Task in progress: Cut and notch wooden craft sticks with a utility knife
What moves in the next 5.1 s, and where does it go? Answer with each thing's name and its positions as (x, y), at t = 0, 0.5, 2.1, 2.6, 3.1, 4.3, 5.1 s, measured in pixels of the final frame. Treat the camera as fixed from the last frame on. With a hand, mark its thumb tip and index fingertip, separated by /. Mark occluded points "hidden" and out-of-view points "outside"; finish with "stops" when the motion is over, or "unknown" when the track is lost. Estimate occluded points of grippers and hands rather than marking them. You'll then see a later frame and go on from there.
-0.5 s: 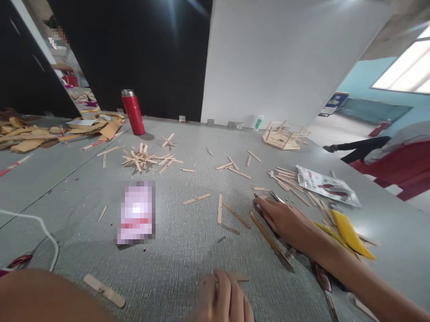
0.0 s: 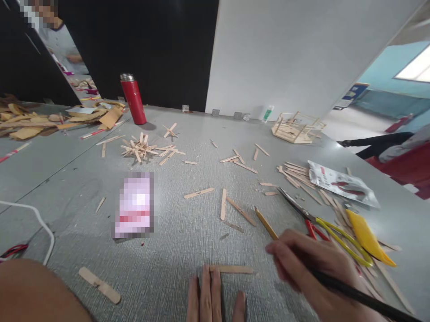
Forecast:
black pen: (349, 292) (291, 278) (287, 259) (297, 266) (277, 276) (278, 274) (280, 278)
right hand: (264, 245)/(268, 267) (230, 255)/(240, 275) (234, 247)/(256, 274) (239, 244)/(260, 273) (227, 253)/(248, 282) (227, 255)/(247, 285) (231, 256)/(256, 277)

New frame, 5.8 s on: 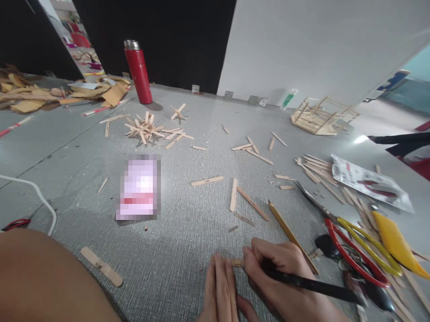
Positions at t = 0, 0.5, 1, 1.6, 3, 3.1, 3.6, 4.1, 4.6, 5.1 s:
black pen: (302, 283) (303, 276) (302, 276) (300, 275) (292, 269) (292, 269) (294, 269) (294, 266) (290, 269) (292, 274)
left hand: (231, 299)/(227, 265) (225, 290)/(226, 269) (222, 291)/(226, 267) (226, 294)/(228, 274) (230, 295)/(229, 287) (230, 294)/(230, 287) (229, 292)/(232, 286) (226, 291)/(234, 286) (225, 291)/(237, 288) (228, 295)/(232, 290)
right hand: (244, 251)/(272, 277) (242, 244)/(258, 280) (242, 244)/(259, 280) (241, 246)/(263, 281) (237, 245)/(261, 276) (237, 245)/(261, 276) (240, 243)/(264, 275) (240, 245)/(264, 276) (236, 242)/(253, 276) (236, 246)/(257, 278)

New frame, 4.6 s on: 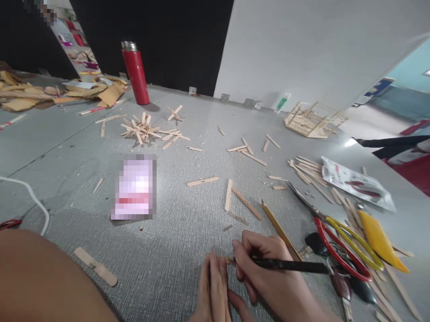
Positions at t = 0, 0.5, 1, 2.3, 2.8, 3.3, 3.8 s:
black pen: (281, 265) (282, 270) (284, 272) (283, 271) (283, 269) (291, 252) (291, 248)
right hand: (230, 239)/(246, 272) (230, 244)/(249, 274) (232, 244)/(250, 275) (229, 244)/(251, 276) (230, 243)/(255, 271) (236, 233)/(253, 265) (244, 228)/(256, 258)

